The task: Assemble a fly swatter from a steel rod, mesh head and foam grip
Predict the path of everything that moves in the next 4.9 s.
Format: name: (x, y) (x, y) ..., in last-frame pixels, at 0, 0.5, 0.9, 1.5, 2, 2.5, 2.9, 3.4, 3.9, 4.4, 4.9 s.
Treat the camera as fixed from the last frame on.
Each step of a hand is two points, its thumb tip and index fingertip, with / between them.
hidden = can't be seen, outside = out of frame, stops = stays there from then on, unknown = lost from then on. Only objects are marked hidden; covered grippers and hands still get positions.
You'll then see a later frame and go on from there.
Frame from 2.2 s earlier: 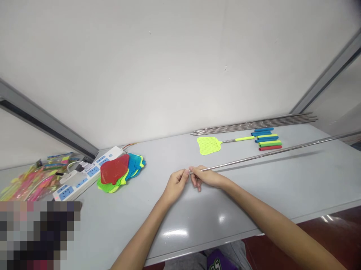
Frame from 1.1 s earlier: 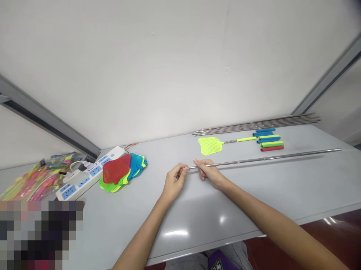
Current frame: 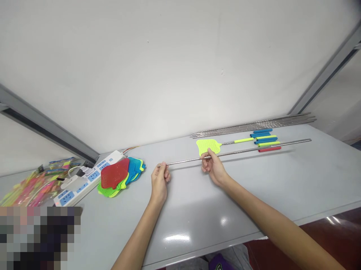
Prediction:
long steel rod: (233, 153) (229, 157) (221, 160) (218, 162) (220, 162) (224, 162) (218, 164) (220, 167) (227, 166) (231, 170) (234, 171)
left hand: (165, 164)/(167, 168) (166, 164)/(171, 163) (176, 166)/(179, 173) (184, 172)/(187, 177) (185, 173)/(189, 176) (182, 170)/(187, 172) (181, 170)/(185, 178) (176, 166)/(184, 184) (177, 170)/(180, 185) (178, 170)/(174, 188) (179, 171)/(174, 189)
right hand: (210, 150)/(203, 158) (209, 151)/(203, 161) (204, 155)/(198, 170) (200, 157)/(193, 171) (199, 159)/(191, 172) (199, 158)/(191, 168) (196, 161)/(194, 175) (191, 168)/(194, 183) (193, 166)/(198, 182) (191, 170)/(195, 184) (190, 172)/(195, 185)

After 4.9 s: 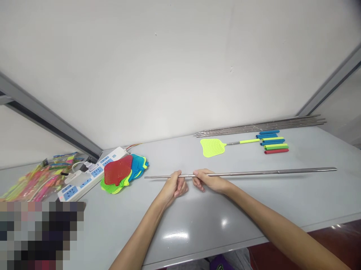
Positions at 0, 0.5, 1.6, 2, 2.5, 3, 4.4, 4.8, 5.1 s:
long steel rod: (240, 173) (232, 167) (249, 167) (242, 169) (239, 167) (244, 164) (229, 154) (227, 154) (234, 158)
left hand: (182, 170)/(178, 189) (182, 167)/(189, 190) (191, 177)/(184, 181) (187, 178)/(181, 186) (190, 178)/(185, 187) (190, 176)/(185, 186) (187, 172)/(180, 178) (189, 174)/(181, 180) (190, 175)/(179, 183)
right hand: (194, 172)/(199, 185) (196, 165)/(200, 180) (195, 169)/(197, 183) (194, 173)/(198, 187) (193, 173)/(197, 188) (194, 171)/(198, 184) (218, 152)/(220, 159) (216, 152)/(218, 160) (215, 157)/(215, 167)

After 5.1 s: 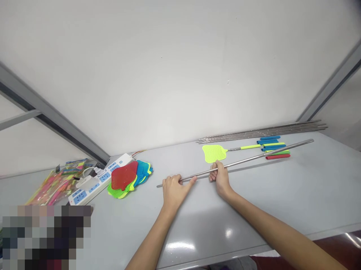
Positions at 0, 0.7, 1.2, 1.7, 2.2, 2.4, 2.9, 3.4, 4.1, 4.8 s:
long steel rod: (235, 164) (233, 165) (233, 164) (234, 164) (228, 163) (226, 162) (230, 161) (229, 161) (228, 160) (241, 158)
left hand: (193, 180)/(182, 188) (192, 179)/(183, 190) (191, 179)/(182, 191) (190, 180)/(183, 192) (191, 178)/(184, 190) (191, 178)/(185, 190) (194, 178)/(187, 189) (194, 178)/(188, 188) (194, 179)/(189, 186) (199, 173)/(194, 175)
right hand: (217, 162)/(217, 172) (217, 162)/(216, 173) (218, 161)/(213, 173) (216, 162)/(213, 175) (215, 160)/(213, 173) (212, 160)/(213, 172) (214, 162)/(214, 170) (214, 162)/(215, 169) (214, 162)/(215, 166) (216, 161)/(217, 165)

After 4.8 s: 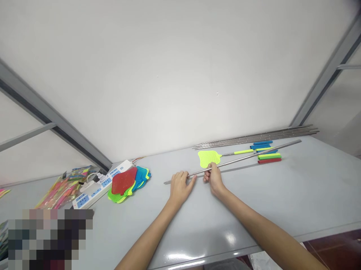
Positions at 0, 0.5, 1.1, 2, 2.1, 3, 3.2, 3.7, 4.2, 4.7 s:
long steel rod: (232, 162) (238, 161) (233, 163) (231, 163) (232, 164) (234, 162) (233, 163) (232, 167) (236, 167) (236, 169)
left hand: (194, 177)/(189, 180) (196, 173)/(193, 176) (197, 174)/(188, 181) (194, 174)/(186, 184) (194, 175)/(187, 185) (195, 173)/(190, 182) (195, 173)/(190, 180) (194, 172)/(187, 170) (194, 173)/(187, 177) (193, 173)/(184, 181)
right hand: (210, 165)/(210, 170) (212, 164)/(212, 168) (208, 164)/(209, 170) (203, 167)/(201, 179) (203, 168)/(201, 180) (202, 167)/(201, 177) (202, 167)/(201, 176) (202, 167)/(200, 174) (201, 167)/(200, 175) (200, 169)/(197, 179)

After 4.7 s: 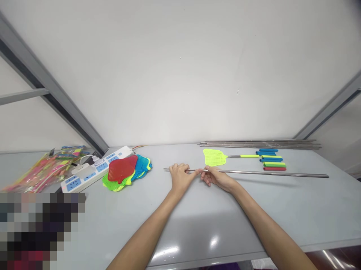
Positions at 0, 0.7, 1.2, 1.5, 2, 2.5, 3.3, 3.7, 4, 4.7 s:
long steel rod: (246, 173) (239, 171) (238, 171) (241, 170) (245, 169) (245, 168) (245, 168) (246, 168) (246, 169) (250, 172)
left hand: (198, 170)/(188, 177) (198, 170)/(190, 178) (198, 171)/(193, 178) (198, 171)/(194, 178) (199, 171)/(194, 178) (200, 170)/(194, 178) (199, 170)/(194, 177) (200, 170)/(194, 177) (199, 170)/(194, 177) (200, 171)/(194, 170)

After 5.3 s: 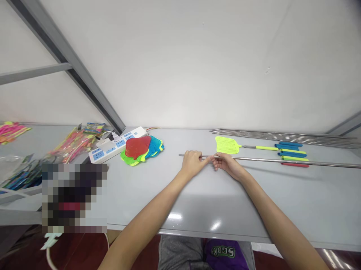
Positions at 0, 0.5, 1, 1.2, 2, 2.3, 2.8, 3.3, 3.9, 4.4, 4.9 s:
left hand: (212, 158)/(202, 163) (211, 159)/(200, 164) (212, 158)/(201, 168) (212, 158)/(202, 168) (212, 159)/(204, 168) (212, 158)/(204, 167) (213, 158)/(205, 167) (213, 158)/(206, 164) (211, 158)/(204, 157) (209, 156)/(203, 156) (210, 156)/(203, 155)
right hand: (218, 154)/(214, 159) (217, 155)/(213, 161) (218, 154)/(220, 167) (217, 156)/(221, 167) (217, 155)/(221, 166) (218, 155)/(221, 166) (218, 155)/(221, 166) (218, 155)/(222, 165) (219, 154)/(222, 164) stops

